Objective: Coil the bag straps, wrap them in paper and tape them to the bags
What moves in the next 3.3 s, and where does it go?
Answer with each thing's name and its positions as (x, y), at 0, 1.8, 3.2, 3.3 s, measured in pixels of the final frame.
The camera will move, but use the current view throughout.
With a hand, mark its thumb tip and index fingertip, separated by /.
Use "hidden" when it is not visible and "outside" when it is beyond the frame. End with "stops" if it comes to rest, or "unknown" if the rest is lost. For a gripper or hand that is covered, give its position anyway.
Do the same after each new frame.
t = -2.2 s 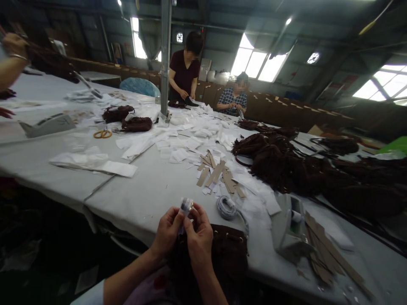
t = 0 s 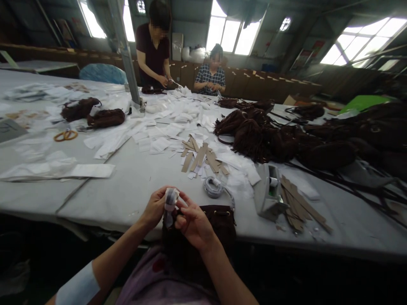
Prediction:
small paper-wrapped strap coil: (171, 199) (174, 201) (171, 184) (171, 184)
left hand: (176, 193)/(177, 192) (174, 198)/(179, 197) (192, 203)/(193, 215) (204, 210)/(201, 220)
right hand: (183, 207)/(182, 192) (184, 194)/(183, 192) (224, 214)/(217, 203) (210, 221)/(200, 211)

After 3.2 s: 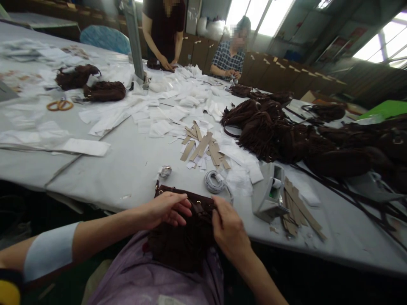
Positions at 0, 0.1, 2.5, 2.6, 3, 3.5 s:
small white wrapping paper: hidden hidden (160, 124) (157, 121) (150, 138) (182, 229)
left hand: (187, 196)/(187, 208) (199, 204)/(195, 213) (160, 119)/(158, 119) (153, 114)/(154, 115) (146, 133)/(145, 134) (178, 222)/(177, 219)
right hand: (220, 211)/(214, 198) (204, 215)/(195, 203) unknown

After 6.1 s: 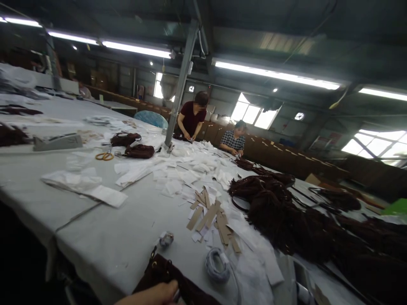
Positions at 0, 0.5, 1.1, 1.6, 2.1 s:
dark brown bag with eyelets: (175, 284) (173, 285) (170, 292) (170, 295) (169, 302)
small white wrapping paper: (173, 303) (168, 291) (174, 296) (175, 295) (170, 304)
left hand: outside/(184, 300) (175, 290)/(174, 296) outside/(181, 299) outside (168, 293)/outside

